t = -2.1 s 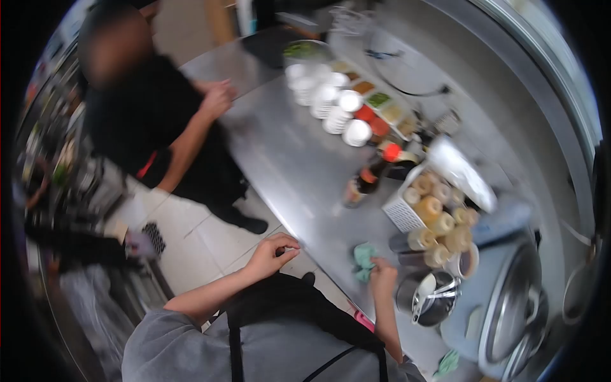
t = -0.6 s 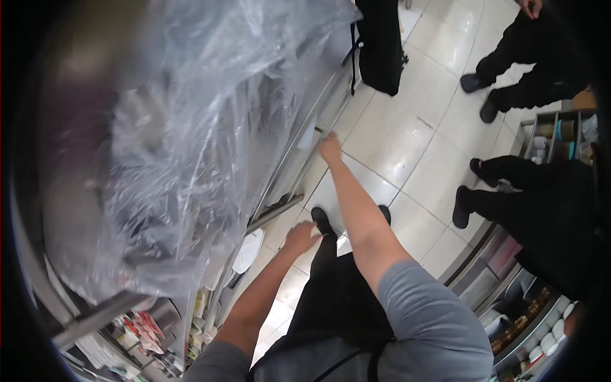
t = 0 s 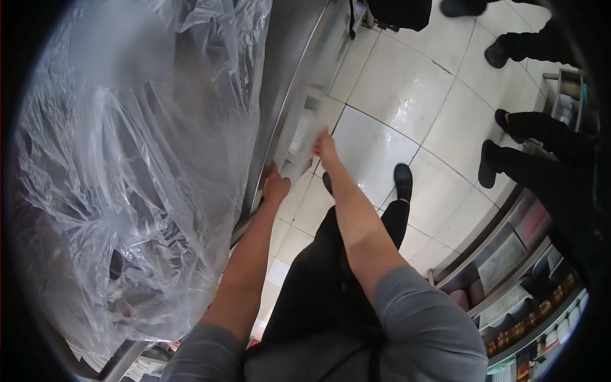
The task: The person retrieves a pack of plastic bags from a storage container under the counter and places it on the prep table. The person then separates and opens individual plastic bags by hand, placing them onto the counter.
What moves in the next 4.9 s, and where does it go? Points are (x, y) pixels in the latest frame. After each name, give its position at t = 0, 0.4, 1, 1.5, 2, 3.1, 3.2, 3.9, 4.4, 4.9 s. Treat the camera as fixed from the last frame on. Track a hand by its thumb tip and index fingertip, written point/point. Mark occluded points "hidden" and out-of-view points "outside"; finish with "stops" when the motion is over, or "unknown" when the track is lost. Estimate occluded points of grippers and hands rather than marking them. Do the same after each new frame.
green cleaning cloth: hidden hidden hidden hidden hidden (504, 374) (498, 374) outside stops
clear plastic storage container: (304, 134) (337, 156) (340, 154) (318, 147) hidden hidden hidden hidden hidden hidden
pack of clear plastic bags: hidden (335, 154) (346, 188) (340, 200) (399, 263) outside hidden hidden hidden (535, 353)
left hand: (285, 178)/(271, 160) (287, 182)/(269, 160) (290, 182)/(270, 159) (288, 182)/(271, 160) (361, 249)/(374, 235) unknown
right hand: (326, 125)/(315, 139) (393, 162)/(382, 168) (361, 189)/(368, 180) (340, 178)/(342, 175) (430, 274)/(433, 250) (497, 380)/(500, 378) (493, 377)/(496, 373) outside outside outside/(510, 380)

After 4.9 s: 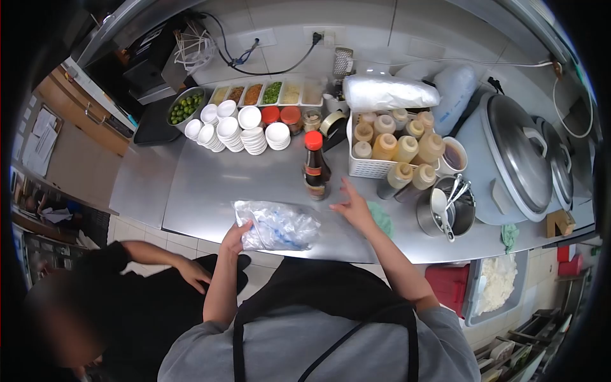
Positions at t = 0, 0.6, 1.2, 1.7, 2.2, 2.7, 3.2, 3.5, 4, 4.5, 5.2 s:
green cleaning cloth: (381, 220) (372, 220) (365, 228) (365, 228) (365, 228) (363, 218) (326, 221) stops
pack of clear plastic bags: (278, 226) (250, 191) (262, 192) (230, 213) stops
clear plastic bag: hidden hidden hidden (284, 202) (262, 210) (244, 204) (186, 235) (168, 227) (173, 223) (158, 197) (227, 138)
left hand: (251, 220)/(254, 213) (226, 185)/(235, 180) (243, 190)/(250, 187) (238, 196)/(224, 179) (279, 197)/(284, 183) (255, 180)/(258, 175) (260, 180)/(263, 179) (242, 159)/(247, 158) (254, 162)/(255, 160) (261, 159)/(266, 155) (256, 120)/(265, 116)
right hand: (332, 206)/(342, 185) (342, 202)/(345, 191) (311, 192)/(310, 192) (354, 170)/(351, 163) (332, 162)/(334, 161) (371, 228)/(375, 220) (260, 191)/(262, 158) (279, 155)/(280, 136) (273, 162)/(276, 153) (281, 159)/(268, 147) (290, 119)/(282, 115)

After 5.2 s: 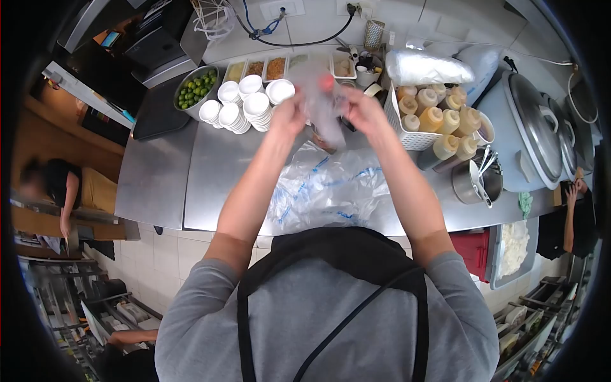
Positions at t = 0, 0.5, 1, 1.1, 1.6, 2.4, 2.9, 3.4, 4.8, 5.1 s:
green cleaning cloth: (420, 194) (420, 194) (420, 194) (420, 194) (420, 194) (420, 194) (420, 194) (420, 194) (420, 194) (406, 184)
clear plastic bag: hidden (327, 183) (315, 173) (310, 182) (296, 102) (335, 112) (335, 112) (335, 112) hidden hidden
clear plastic bag: hidden hidden hidden hidden (352, 179) (352, 176) (348, 193) (337, 197) (322, 102) (322, 102)
clear plastic bag: hidden hidden hidden hidden hidden hidden hidden hidden (272, 152) (244, 165)
left hand: (298, 93)/(307, 89) (303, 150)/(300, 154) (299, 188)/(310, 183) (283, 160)/(298, 155) (287, 92)/(294, 83) (315, 151)/(313, 155) (350, 172)/(345, 147) (325, 188)/(340, 173) (278, 143)/(276, 138) (247, 137)/(246, 135)
right hand: (346, 90)/(336, 87) (349, 143)/(347, 141) (333, 151)/(332, 143) (342, 143)/(340, 128) (371, 80)/(357, 77) (387, 163)/(393, 155) (373, 187)/(369, 175) (394, 144)/(395, 143) (374, 159)/(373, 158) (413, 194)/(417, 192)

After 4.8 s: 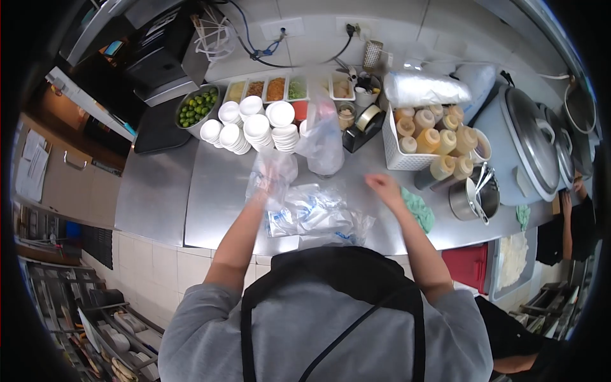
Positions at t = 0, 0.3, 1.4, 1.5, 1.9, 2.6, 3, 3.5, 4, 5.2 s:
green cleaning cloth: (418, 210) (402, 207) (374, 208) stops
clear plastic bag: (272, 177) (246, 195) (326, 281) (342, 273) (305, 274) (331, 142) (329, 134) stops
clear plastic bag: (346, 225) (346, 225) (346, 225) (346, 225) (346, 225) (346, 225) (346, 225) (367, 196) (339, 192) (330, 213)
left hand: (278, 164)/(276, 159) (247, 162)/(247, 159) (332, 204)/(327, 198) (331, 204)/(326, 197) (351, 192)/(361, 183) (308, 155)/(313, 151) (302, 181)/(302, 180) (345, 201)/(342, 198) (321, 200)/(322, 197) (317, 207)/(316, 199)
right hand: (372, 181)/(371, 180) (411, 214)/(414, 211) (371, 187)/(370, 168) (374, 184)/(371, 177) (361, 185)/(364, 152) (345, 147)/(339, 144) (360, 198)/(361, 195) (387, 193)/(385, 175) (388, 178)/(381, 169) (373, 186)/(371, 177)

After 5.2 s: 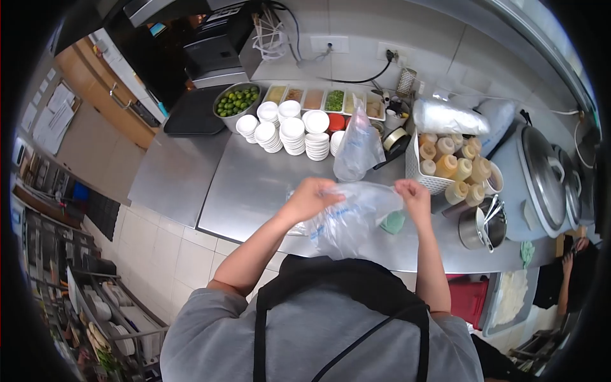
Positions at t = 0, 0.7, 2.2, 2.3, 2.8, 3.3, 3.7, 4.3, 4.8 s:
green cleaning cloth: (392, 222) (392, 222) (392, 222) (392, 222) (392, 222) (392, 222) (392, 222) (392, 222) (385, 203)
clear plastic bag: (351, 215) (351, 204) (360, 155) (362, 156) (342, 139) (342, 139) (342, 139) hidden hidden
clear plastic bag: hidden hidden (321, 144) (314, 162) (298, 181) (273, 213) (293, 191) (349, 148) (356, 141)
left hand: (343, 202)/(343, 196) (330, 190)/(330, 188) (325, 164)/(325, 164) (306, 173)/(305, 171) (319, 200)/(314, 200) (342, 198)/(358, 184) (355, 199)/(361, 173) (340, 154)/(342, 154) (303, 171)/(308, 172)
right hand: (393, 196)/(392, 189) (395, 178)/(397, 173) (374, 171)/(369, 167) (383, 178)/(378, 174) (357, 200)/(354, 184) (361, 203)/(365, 200) (374, 183)/(372, 164) (368, 167)/(364, 162) (400, 220)/(401, 217)

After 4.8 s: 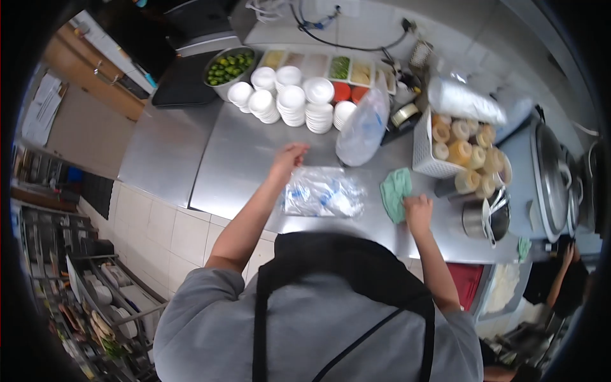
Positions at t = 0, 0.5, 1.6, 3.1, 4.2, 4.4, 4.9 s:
green cleaning cloth: (395, 193) (404, 205) stops
clear plastic bag: (324, 193) (336, 193) (366, 176) (360, 113) (361, 120) (367, 122) (367, 122)
left hand: (303, 147)/(308, 148) (330, 191)/(330, 180) (316, 139)/(320, 133) (335, 123)/(341, 120) (339, 133)/(339, 135) (332, 162)/(330, 160) (324, 204)/(323, 179)
right hand: (406, 205)/(407, 201) (354, 191)/(359, 188) (411, 187)/(403, 180) (382, 128)/(375, 121) (373, 142)/(371, 141) (393, 171)/(393, 167) (359, 204)/(361, 201)

